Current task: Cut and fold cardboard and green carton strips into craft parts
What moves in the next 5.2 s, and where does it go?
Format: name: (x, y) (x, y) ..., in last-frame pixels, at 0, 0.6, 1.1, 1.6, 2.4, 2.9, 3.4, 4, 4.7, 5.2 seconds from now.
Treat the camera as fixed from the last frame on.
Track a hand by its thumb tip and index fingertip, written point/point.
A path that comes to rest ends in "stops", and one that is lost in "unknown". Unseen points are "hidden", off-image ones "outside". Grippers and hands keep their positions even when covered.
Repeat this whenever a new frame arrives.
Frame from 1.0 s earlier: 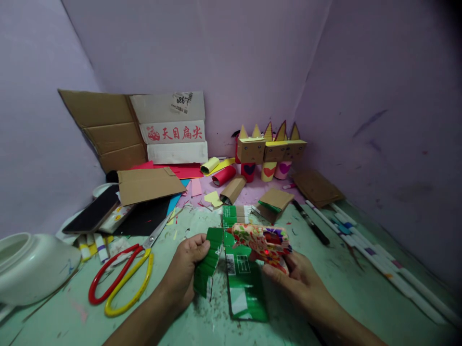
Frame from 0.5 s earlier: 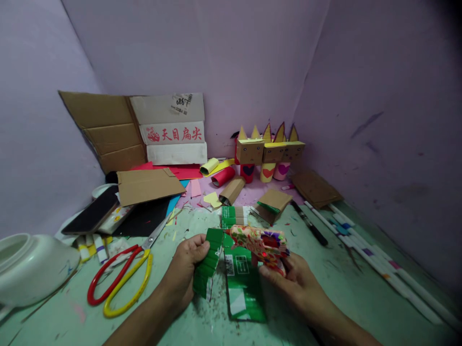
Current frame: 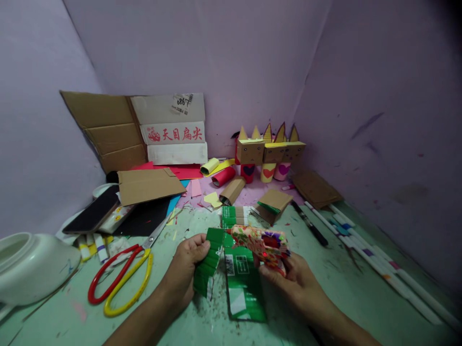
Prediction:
colorful patterned glue gun: (263, 244) (263, 246) (261, 248) (259, 254) (256, 262) (257, 257) (258, 255) (258, 260) (255, 267) (254, 273)
left hand: (223, 247)/(216, 243) (223, 246)/(217, 244) (221, 242)/(218, 242) (219, 240)/(216, 241) (216, 239)/(212, 236) (215, 236)/(211, 239) (218, 238)/(211, 242) (216, 238)/(211, 240) stops
right hand: (258, 265)/(251, 256) (258, 266)/(248, 254) (257, 270)/(245, 256) (254, 276)/(246, 270) (255, 284)/(246, 277) (256, 281)/(243, 264) (256, 278)/(246, 269) (255, 282)/(249, 279) (255, 288)/(242, 269) (253, 299)/(240, 285)

